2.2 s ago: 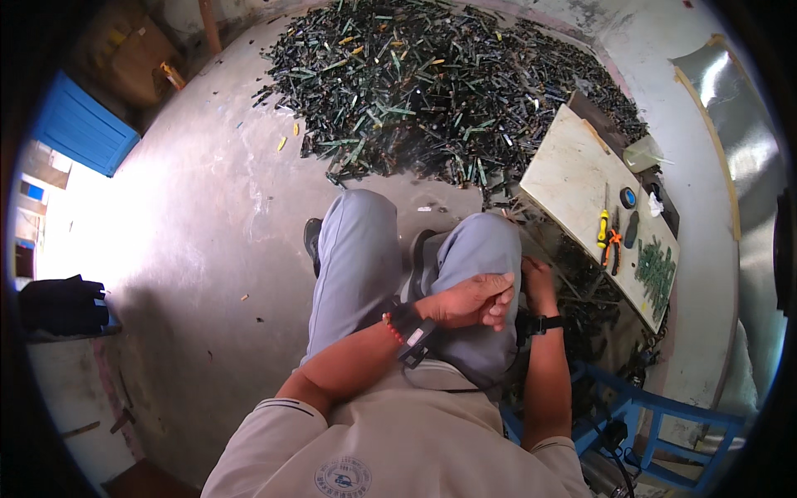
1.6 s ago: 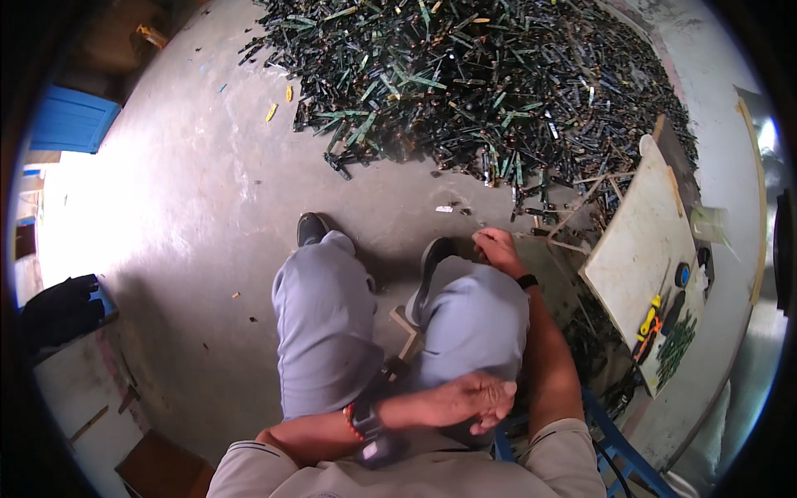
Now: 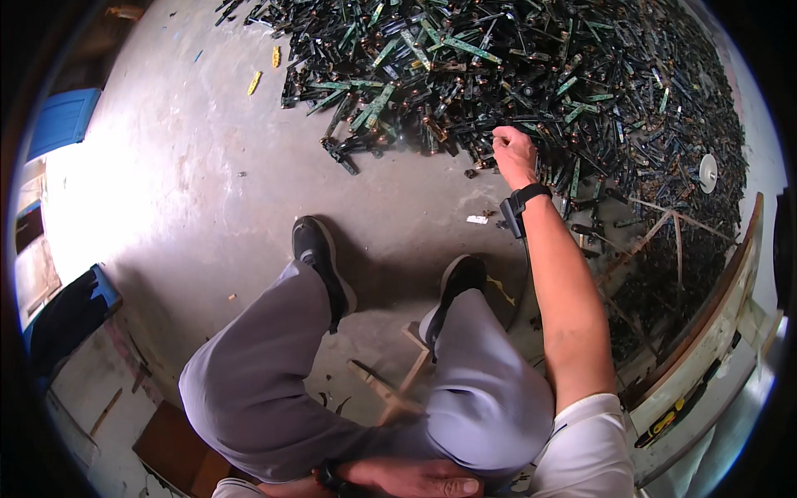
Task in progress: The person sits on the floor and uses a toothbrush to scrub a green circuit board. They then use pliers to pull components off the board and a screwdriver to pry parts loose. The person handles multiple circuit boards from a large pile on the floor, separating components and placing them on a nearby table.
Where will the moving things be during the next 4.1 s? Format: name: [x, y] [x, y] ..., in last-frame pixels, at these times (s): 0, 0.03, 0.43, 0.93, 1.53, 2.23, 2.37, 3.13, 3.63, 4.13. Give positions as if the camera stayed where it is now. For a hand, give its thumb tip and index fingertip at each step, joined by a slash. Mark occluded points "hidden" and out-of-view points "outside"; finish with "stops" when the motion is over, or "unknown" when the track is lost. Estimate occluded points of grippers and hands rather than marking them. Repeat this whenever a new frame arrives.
narrow green circuit board: hidden hidden hidden hidden [515, 139] [530, 190] [531, 222] [570, 397] [539, 445] [518, 437]
left hand: [477, 485]/outside [477, 485]/outside [475, 483]/outside [475, 480]/outside [472, 489]/outside outside outside [457, 466]/[445, 489] [482, 427]/[475, 440] [472, 422]/[474, 438]
right hand: [498, 137]/[496, 130] [498, 136]/[496, 128] [531, 138]/[530, 133] [525, 135]/[532, 125] [539, 143]/[536, 143] [561, 211]/[556, 209] [561, 244]/[556, 241] [600, 416]/[600, 409] [570, 458]/[570, 453] [559, 444]/[558, 435]

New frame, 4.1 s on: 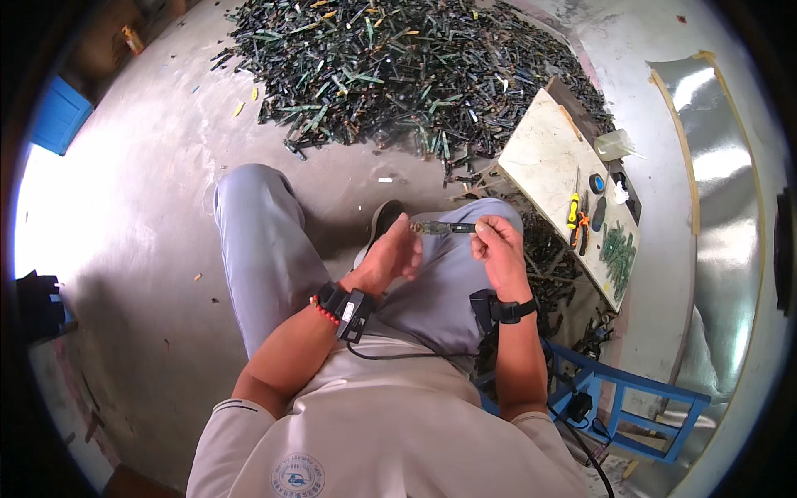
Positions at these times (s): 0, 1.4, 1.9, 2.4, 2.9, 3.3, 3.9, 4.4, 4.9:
narrow green circuit board: [445, 228] [419, 231] [409, 223] [399, 213] stops
left hand: [403, 215]/[416, 252] [381, 198]/[404, 232] [406, 212]/[416, 240] [408, 216]/[410, 234] [416, 222]/[410, 232] [413, 220]/[411, 234] [412, 217]/[414, 235] [404, 213]/[413, 235] [402, 212]/[410, 235]
right hand: [480, 224]/[477, 224] [441, 249]/[441, 243] [408, 260]/[409, 255] [414, 249]/[411, 243] stops

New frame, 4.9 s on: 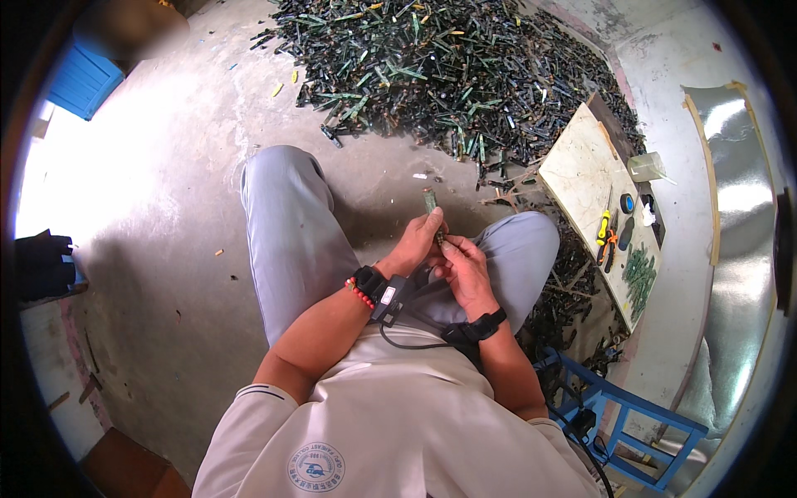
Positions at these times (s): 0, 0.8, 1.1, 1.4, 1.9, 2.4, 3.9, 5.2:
narrow green circuit board: [432, 207] [445, 219] [509, 103] hidden hidden hidden hidden hidden
left hand: [440, 208]/[444, 233] [435, 223]/[433, 251] [434, 229]/[429, 251] [429, 228]/[424, 247] [429, 231]/[426, 247] [425, 250]/[420, 251] [426, 240]/[421, 250] [435, 180]/[427, 206]
right hand: [447, 243]/[441, 240] [465, 227]/[461, 229] [505, 174]/[499, 175] [435, 210]/[428, 211] [442, 231]/[433, 233] [466, 289]/[482, 314] outside/[591, 486] [456, 218]/[458, 227]

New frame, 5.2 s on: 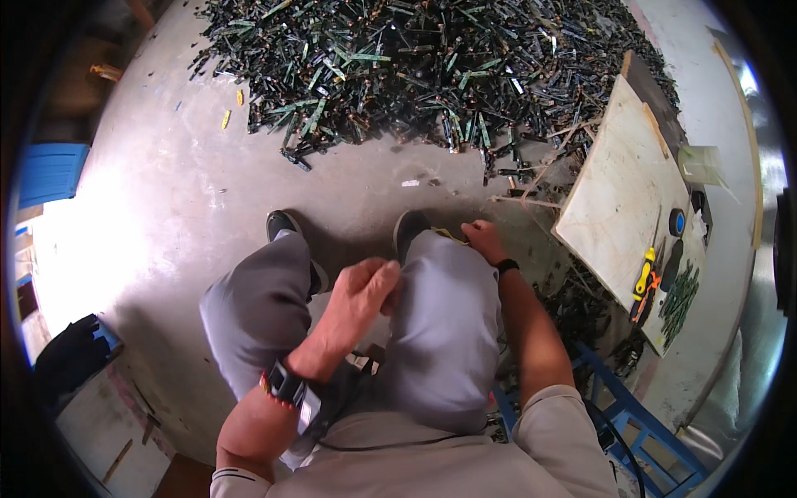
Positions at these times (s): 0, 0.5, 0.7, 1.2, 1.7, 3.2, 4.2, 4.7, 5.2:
black circuit board strip: hidden hidden hidden hidden hidden hidden [476, 155] [450, 196] [456, 273]
left hand: [395, 266]/[393, 295] [375, 316]/[372, 323] [377, 324]/[374, 324] [373, 315]/[368, 325] [373, 317]/[365, 329] [367, 307]/[362, 321] [372, 317]/[367, 322] [372, 310]/[370, 311] [372, 277]/[380, 310]
right hand: [463, 225]/[467, 234] [491, 189]/[494, 190] [493, 188]/[498, 186] [478, 186]/[487, 186] [476, 194]/[487, 190] [490, 148]/[497, 141] [473, 161]/[485, 156] [449, 207]/[460, 190] [466, 297]/[479, 263]

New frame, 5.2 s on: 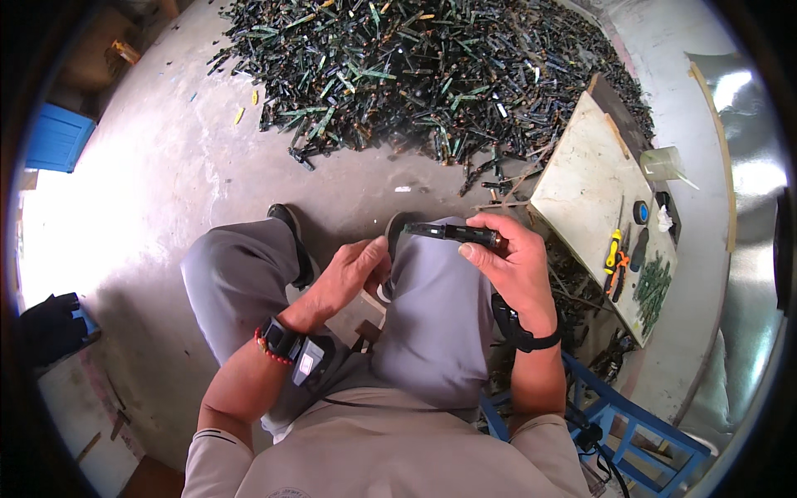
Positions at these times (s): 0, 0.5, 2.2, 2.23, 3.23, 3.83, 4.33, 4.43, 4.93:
black circuit board strip: [453, 233] [451, 252] [447, 255] [448, 255] [447, 265] [426, 281] [430, 291] stops
left hand: [382, 236]/[382, 275] [411, 242]/[405, 272] [418, 248]/[415, 272] [419, 249]/[416, 273] [421, 248]/[412, 271] [424, 251]/[420, 273] stops
right hand: [462, 252]/[471, 226] [457, 265]/[465, 238] [476, 262]/[469, 242] [474, 262]/[468, 243] [472, 276]/[467, 264] [430, 285]/[422, 271] [431, 282]/[420, 278] [432, 283]/[420, 276] [439, 277]/[420, 272]

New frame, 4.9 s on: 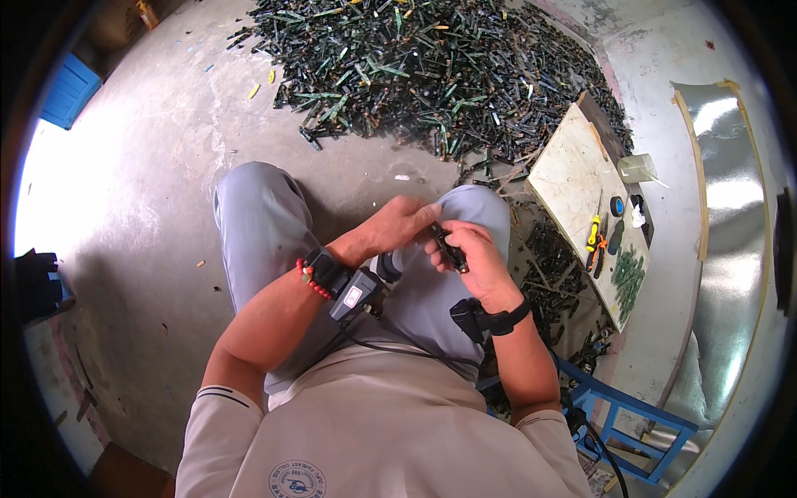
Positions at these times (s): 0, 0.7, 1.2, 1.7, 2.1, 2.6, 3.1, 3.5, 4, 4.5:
black circuit board strip: [445, 244] [442, 245] [441, 246] [439, 243] [418, 230] [415, 229] stops
orange-handled pliers: [601, 245] [601, 245] [601, 245] [601, 245] [601, 245] [601, 245] [597, 245] [612, 251] [574, 277] [550, 267]
left hand: [443, 207]/[437, 230] [437, 207]/[430, 230] [435, 209]/[428, 231] [437, 203]/[423, 230] [430, 195]/[419, 227] [424, 192]/[417, 226] [430, 191]/[424, 223] stops
right hand: [452, 233]/[432, 230] [443, 236]/[428, 234] [442, 239]/[426, 239] [440, 261]/[433, 269] [422, 248]/[406, 257] [554, 251]/[560, 247] [581, 255]/[597, 261] [606, 263]/[596, 265] [583, 299]/[558, 280] [545, 290]/[540, 261]

